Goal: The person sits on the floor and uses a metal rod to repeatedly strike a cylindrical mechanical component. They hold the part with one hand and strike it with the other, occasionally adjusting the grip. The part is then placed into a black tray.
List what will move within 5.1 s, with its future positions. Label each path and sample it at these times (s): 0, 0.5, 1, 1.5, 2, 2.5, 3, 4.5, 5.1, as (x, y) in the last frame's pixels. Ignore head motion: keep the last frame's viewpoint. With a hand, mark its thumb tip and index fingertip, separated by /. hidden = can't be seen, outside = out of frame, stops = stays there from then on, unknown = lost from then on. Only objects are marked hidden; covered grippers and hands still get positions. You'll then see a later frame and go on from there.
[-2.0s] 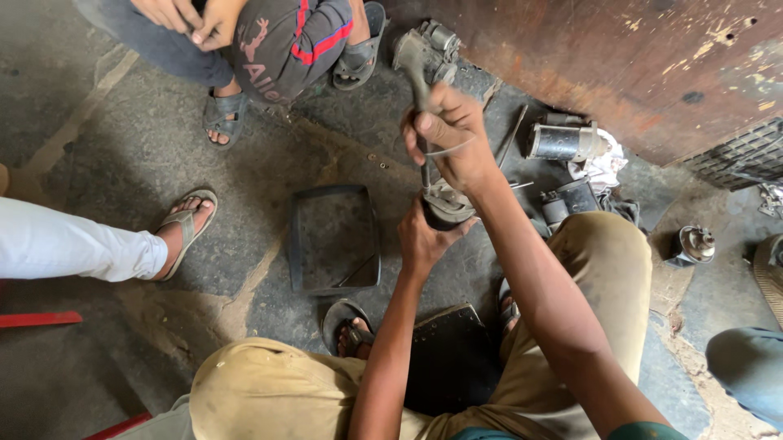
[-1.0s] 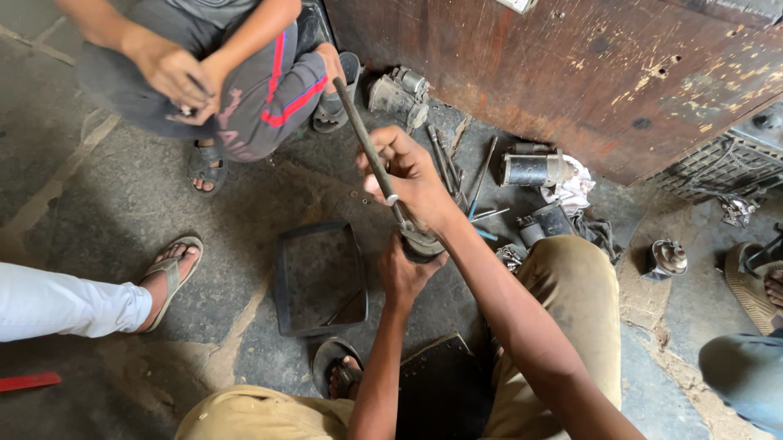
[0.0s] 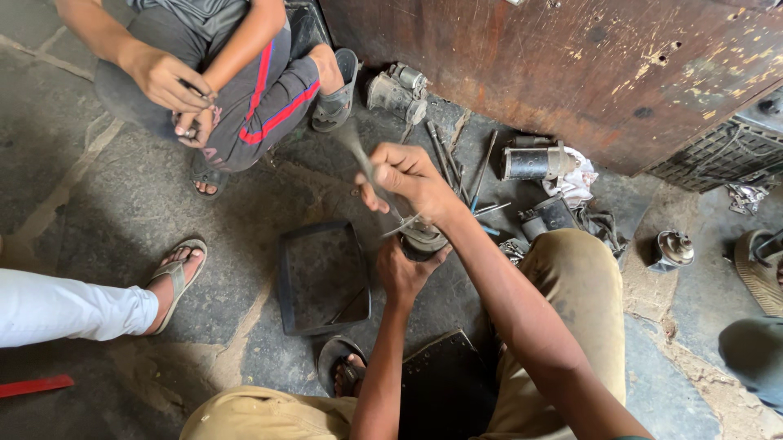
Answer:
metal T-handle socket wrench: (379, 183) (373, 166) (380, 172) (377, 175) (377, 163) (380, 171) (387, 167) (388, 162) (380, 163)
right hand: (376, 169)/(369, 178) (369, 173)/(376, 164) (376, 183)/(372, 162) (382, 159)/(365, 167) (384, 143)/(364, 161) (374, 164)/(385, 161) (393, 169)/(379, 162) (375, 167)/(387, 159) (371, 176)/(379, 157)

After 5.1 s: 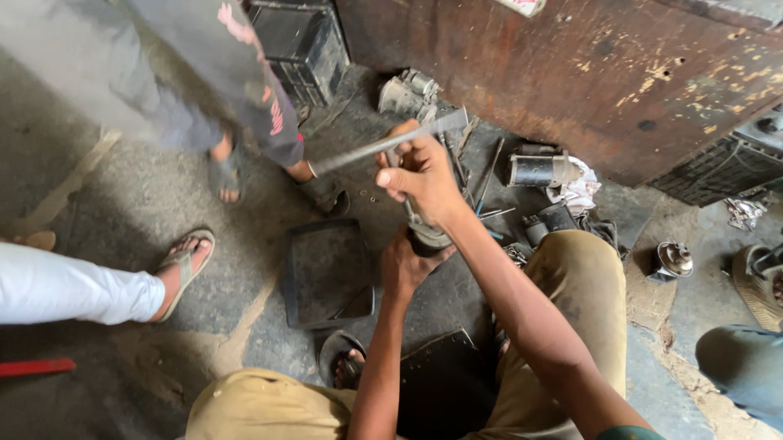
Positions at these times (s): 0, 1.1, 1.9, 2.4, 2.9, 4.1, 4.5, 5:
left hand: (462, 244)/(416, 224) (461, 247)/(417, 229) (462, 246)/(418, 224) (462, 246)/(420, 222) (460, 247)/(421, 221) (456, 251)/(421, 224) (433, 243)/(412, 210) (412, 202)/(410, 190)
right hand: (384, 174)/(392, 156) (417, 149)/(385, 163) (407, 162)/(396, 169) (406, 147)/(385, 161) (392, 169)/(400, 164) (387, 173)/(399, 153) (403, 153)/(375, 159) (409, 138)/(391, 165)

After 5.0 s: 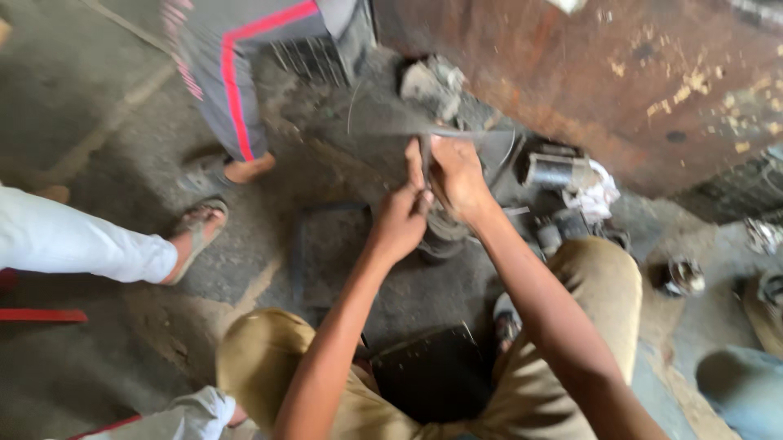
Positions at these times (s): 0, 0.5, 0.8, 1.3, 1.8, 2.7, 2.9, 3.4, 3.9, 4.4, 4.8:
metal T-handle socket wrench: (426, 159) (435, 155) (427, 165) (431, 169) (424, 176) (434, 160) (445, 165) (437, 143) (439, 148) (441, 140) (461, 145)
left hand: (429, 192)/(428, 180) (441, 190)/(424, 187) (436, 193)/(425, 157) (439, 194)/(422, 184) (430, 201)/(427, 197) (442, 204)/(435, 173) (442, 199)/(439, 187) (448, 199)/(429, 170) (445, 194)/(426, 184) (445, 199)/(434, 167) (448, 201)/(428, 189)
right hand: (436, 127)/(414, 153) (418, 172)/(427, 137) (431, 160)/(425, 153) (417, 185)/(425, 151) (431, 165)/(413, 163) (445, 148)/(425, 158) (451, 153)/(431, 153) (436, 144)/(439, 145) (432, 159)/(425, 139) (454, 121)/(425, 138) (442, 148)/(445, 133)

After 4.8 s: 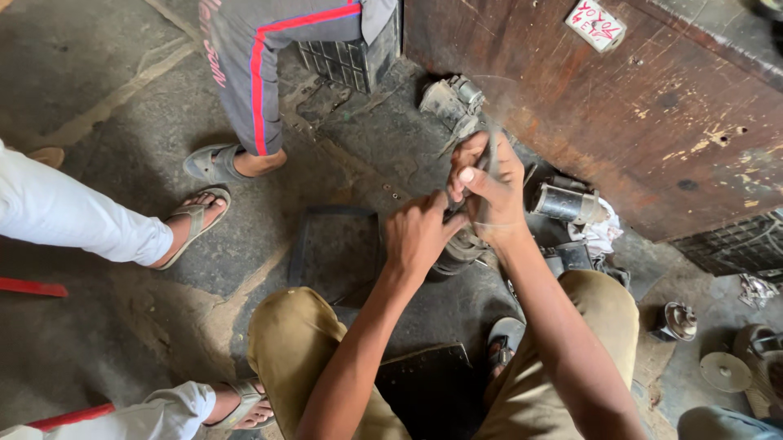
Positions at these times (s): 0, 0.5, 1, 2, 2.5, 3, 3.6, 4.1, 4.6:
metal T-handle socket wrench: (483, 169) (467, 161) (460, 165) (453, 166) (456, 170) (446, 174) (454, 173) (443, 177) (444, 174)
left hand: (461, 221)/(442, 207) (460, 209)/(453, 196) (462, 215)/(438, 202) (455, 210)/(449, 196) (459, 221)/(444, 193) (449, 219)/(431, 207) (446, 218)/(445, 194) (451, 221)/(436, 200) (449, 215)/(433, 201)
right hand: (468, 171)/(472, 156) (486, 146)/(445, 163) (465, 161)/(457, 166) (472, 151)/(434, 160) (456, 164)/(455, 161) (437, 186)/(437, 170) (472, 151)/(438, 164) (450, 168)/(442, 165) (438, 182)/(440, 162)

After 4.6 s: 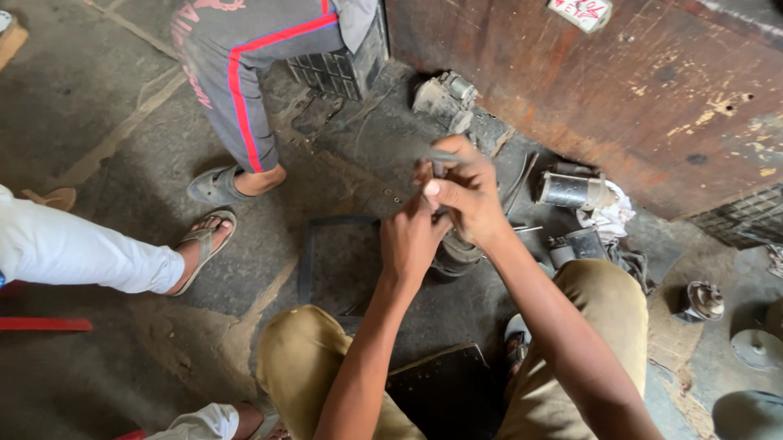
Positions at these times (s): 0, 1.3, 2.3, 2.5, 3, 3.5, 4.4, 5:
metal T-handle socket wrench: (438, 174) (444, 167) (453, 174) (450, 164) (437, 176) (440, 179) (454, 165) (430, 174)
left hand: (450, 214)/(432, 201) (451, 212)/(440, 208) (455, 220)/(434, 203) (455, 223)/(433, 200) (441, 244)/(439, 224) (445, 247)/(438, 226) (451, 235)/(442, 214) (443, 234)/(436, 216)
right hand: (429, 184)/(430, 163) (460, 171)/(429, 169) (439, 184)/(439, 157) (433, 179)/(448, 155) (436, 182)/(422, 163) (456, 169)/(428, 172) (452, 161)/(445, 169) (442, 166)/(419, 180)

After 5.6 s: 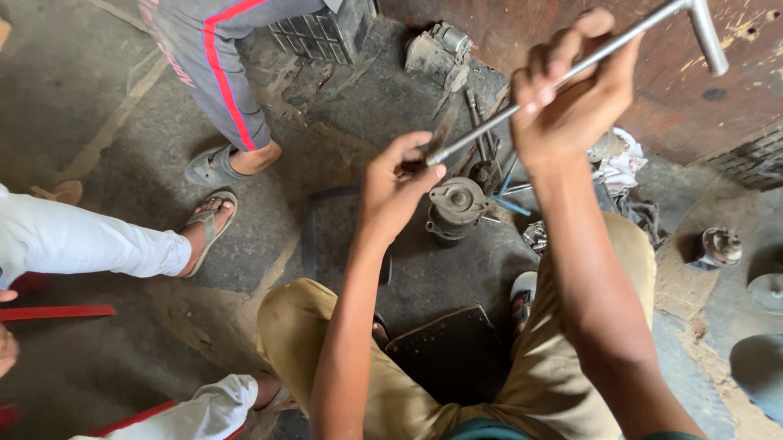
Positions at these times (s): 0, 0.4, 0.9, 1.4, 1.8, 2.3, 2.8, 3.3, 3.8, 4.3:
metal T-handle socket wrench: (585, 64) (546, 101) (563, 96) (576, 103) (585, 100) (586, 105) (573, 105) (575, 104) (580, 118) (520, 276)
long thin bolt: (414, 164) (366, 168) (357, 239) (357, 247) stops
small round metal cap: (458, 197) (458, 197) (458, 197) (459, 199) (458, 197) (355, 230) (347, 227) (364, 197) stops
left hand: (440, 169)/(431, 138) (358, 181)/(350, 166) (370, 236)/(363, 228) (464, 205)/(459, 190) (465, 195)/(453, 185) (364, 198)/(365, 206) (351, 200)/(332, 210) (481, 216)/(443, 171) (479, 220)/(449, 172) (479, 227)/(448, 166)
right hand: (639, 29)/(584, 39) (613, 71)/(563, 74) (601, 60)/(567, 75) (619, 60)/(588, 78) (625, 57)/(595, 78) (629, 60)/(605, 81) (618, 54)/(592, 77) (616, 56)/(592, 80) (599, 64)/(579, 64) (520, 270)/(512, 267)

